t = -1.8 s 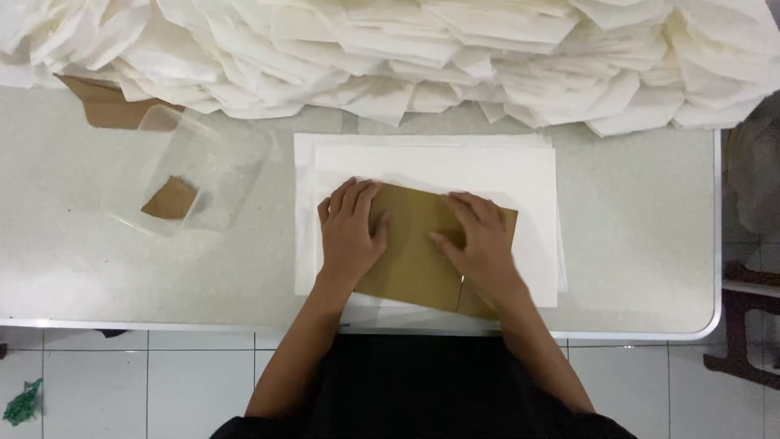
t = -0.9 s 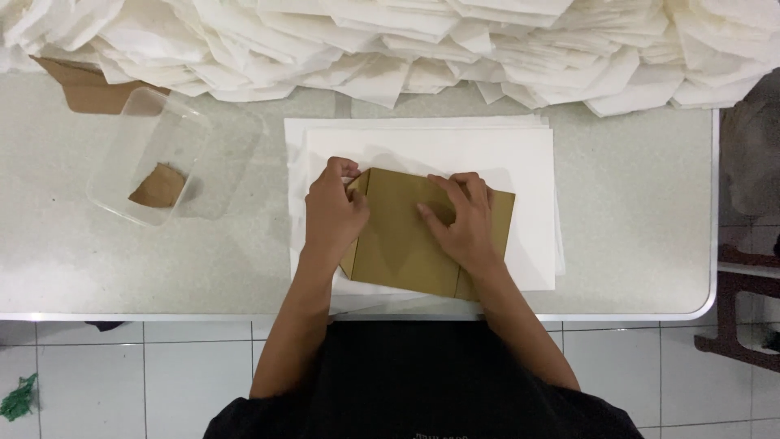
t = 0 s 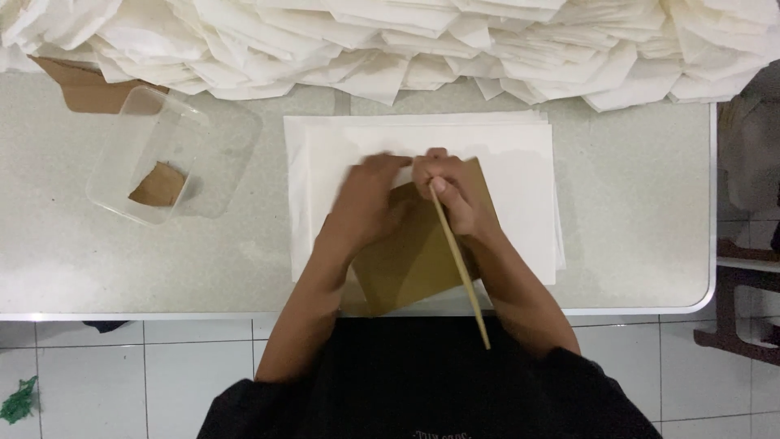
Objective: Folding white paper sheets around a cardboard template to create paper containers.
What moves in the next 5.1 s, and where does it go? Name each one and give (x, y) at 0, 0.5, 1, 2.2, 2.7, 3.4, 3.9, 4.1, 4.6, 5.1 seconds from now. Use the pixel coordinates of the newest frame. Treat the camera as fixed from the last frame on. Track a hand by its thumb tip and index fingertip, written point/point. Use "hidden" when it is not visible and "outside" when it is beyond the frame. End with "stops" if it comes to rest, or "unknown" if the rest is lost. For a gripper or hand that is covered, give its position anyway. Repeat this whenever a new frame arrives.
olive-brown cardboard template: (420, 239) (437, 230) (423, 215) (414, 142) (414, 142) (414, 142) (414, 142) (414, 142) (422, 142) (431, 141)
left hand: (405, 200)/(413, 162) (438, 194)/(458, 166) (420, 183)/(415, 163) (366, 139)/(335, 122) (359, 182)/(330, 148) (367, 193)/(344, 151) (367, 185)/(323, 148) (375, 123)/(339, 81) (386, 93)/(376, 69) (400, 95)/(393, 81)
right hand: (435, 174)/(431, 203) (427, 167)/(442, 191) (515, 147)/(452, 146) (485, 150)/(511, 118) (481, 180)/(507, 143) (482, 188)/(499, 152) (521, 185)/(570, 159) (527, 169)/(572, 144) (501, 173)/(557, 142) (504, 176)/(555, 145)

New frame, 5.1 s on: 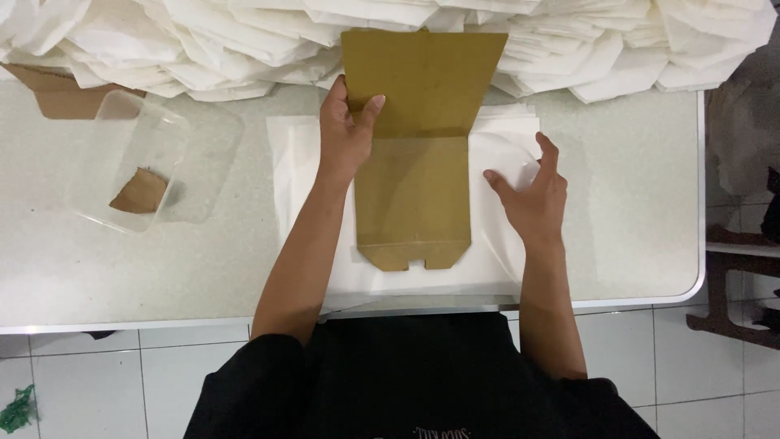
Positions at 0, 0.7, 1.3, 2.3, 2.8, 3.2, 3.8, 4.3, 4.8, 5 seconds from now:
left hand: (380, 94)/(373, 80) (382, 94)/(374, 81) (382, 93)/(372, 79) (384, 101)/(368, 82) (388, 107)/(377, 89) (392, 117)/(380, 102) (394, 122)/(380, 106) (396, 113)/(378, 100) (419, 173)/(349, 104) (418, 175)/(346, 103)
right hand: (490, 172)/(541, 139) (506, 182)/(526, 166) (424, 198)/(420, 198) (419, 192)/(415, 194) (421, 190)/(418, 193) (415, 192)/(413, 193) (420, 193)/(417, 196) (436, 182)/(433, 171) (432, 186)/(438, 170) (456, 162)/(460, 153)

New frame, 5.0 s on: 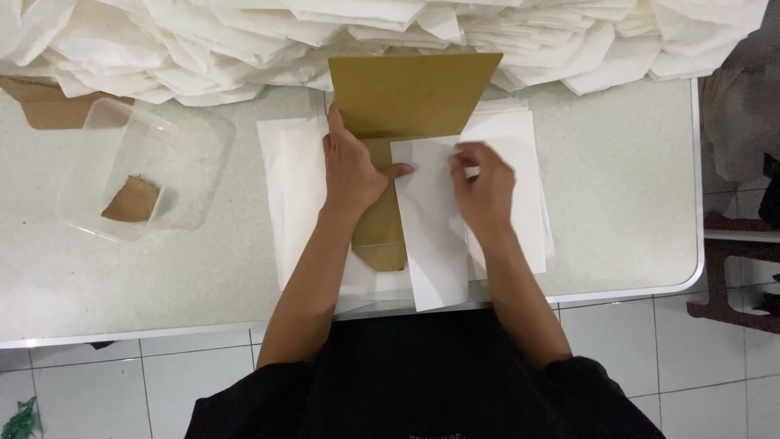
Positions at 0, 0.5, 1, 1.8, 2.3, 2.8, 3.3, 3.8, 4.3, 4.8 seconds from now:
left hand: (414, 174)/(339, 104) (409, 164)/(339, 103) (383, 142)/(337, 104) (376, 143)/(340, 109) (394, 158)/(341, 107) (376, 143)/(344, 112) (370, 134)/(342, 117) (381, 141)/(345, 127) (394, 158)/(344, 125) (397, 159)/(342, 127)
right hand: (452, 160)/(456, 150) (463, 163)/(469, 146) (397, 223)/(401, 184) (392, 206)/(400, 166) (384, 207)/(395, 164) (385, 205)/(397, 164) (385, 203)/(399, 161) (374, 207)/(390, 162) (447, 167)/(450, 155) (466, 149)/(469, 152)

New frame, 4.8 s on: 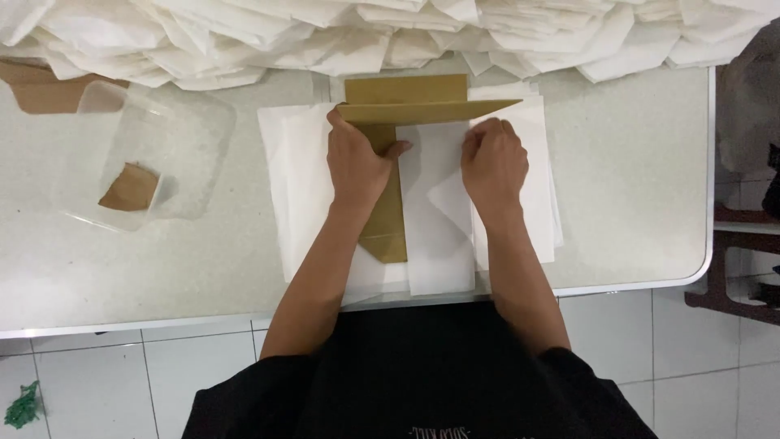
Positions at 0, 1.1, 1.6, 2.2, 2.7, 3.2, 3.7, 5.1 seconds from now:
olive-brown cardboard template: (411, 115) (415, 115) (412, 115) (413, 114) (413, 123) (411, 104) (411, 101) (424, 100)
left hand: (404, 147)/(348, 113) (407, 143)/(358, 114) (405, 143)/(342, 107) (405, 146)/(349, 112) (408, 145)/(346, 98) (398, 137)/(330, 83) (329, 162)/(303, 129) (371, 192)/(359, 203)
right hand: (475, 137)/(478, 140) (475, 142)/(478, 144) (478, 230)/(478, 236) (475, 150)/(479, 151) (469, 197)/(479, 193) (438, 139)/(453, 112) (438, 136)/(454, 113) (446, 137)/(469, 111)

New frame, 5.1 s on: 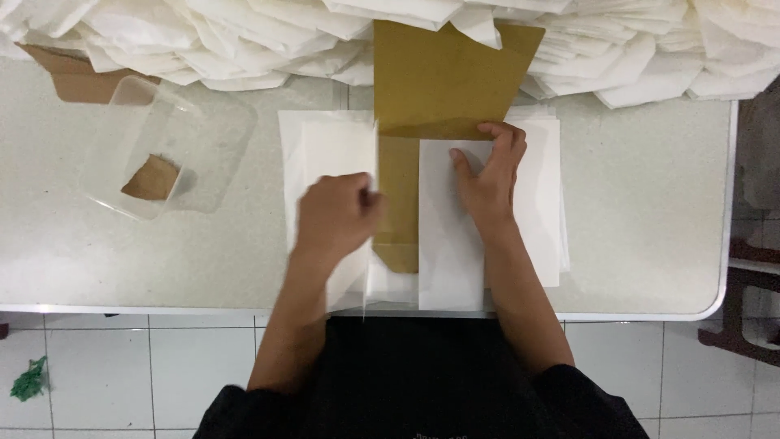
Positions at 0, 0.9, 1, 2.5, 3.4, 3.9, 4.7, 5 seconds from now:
left hand: (379, 203)/(367, 212) (412, 200)/(401, 208) (421, 200)/(410, 208) (368, 137)/(367, 142) (367, 148)/(364, 152) (365, 198)/(361, 203) (361, 240)/(360, 243) (364, 184)/(360, 189)
right hand: (458, 154)/(482, 131) (455, 152)/(479, 132) (458, 152)/(481, 131) (439, 141)/(477, 135) stops

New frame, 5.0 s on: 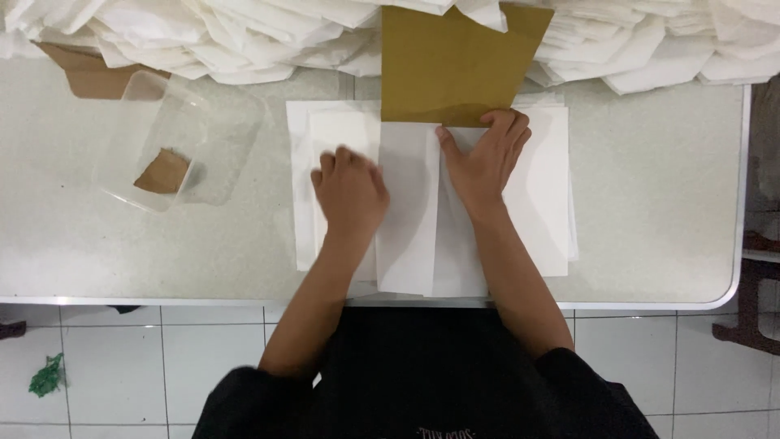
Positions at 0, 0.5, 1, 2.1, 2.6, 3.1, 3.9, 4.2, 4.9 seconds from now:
left hand: (372, 173)/(367, 179) (371, 170)/(367, 175) (402, 208)/(398, 209) (439, 180)/(436, 146) (450, 189)/(444, 141) (449, 193)/(437, 149) (440, 201)/(442, 163) (434, 189)/(442, 162) (430, 210)/(448, 173)
right hand: (444, 130)/(484, 124) (446, 132)/(485, 122) (446, 132)/(485, 123) (502, 105)/(517, 90) (498, 88)/(517, 84) (499, 86)/(516, 80) (498, 85)/(515, 81) (496, 79)/(514, 74) (498, 82)/(516, 73)

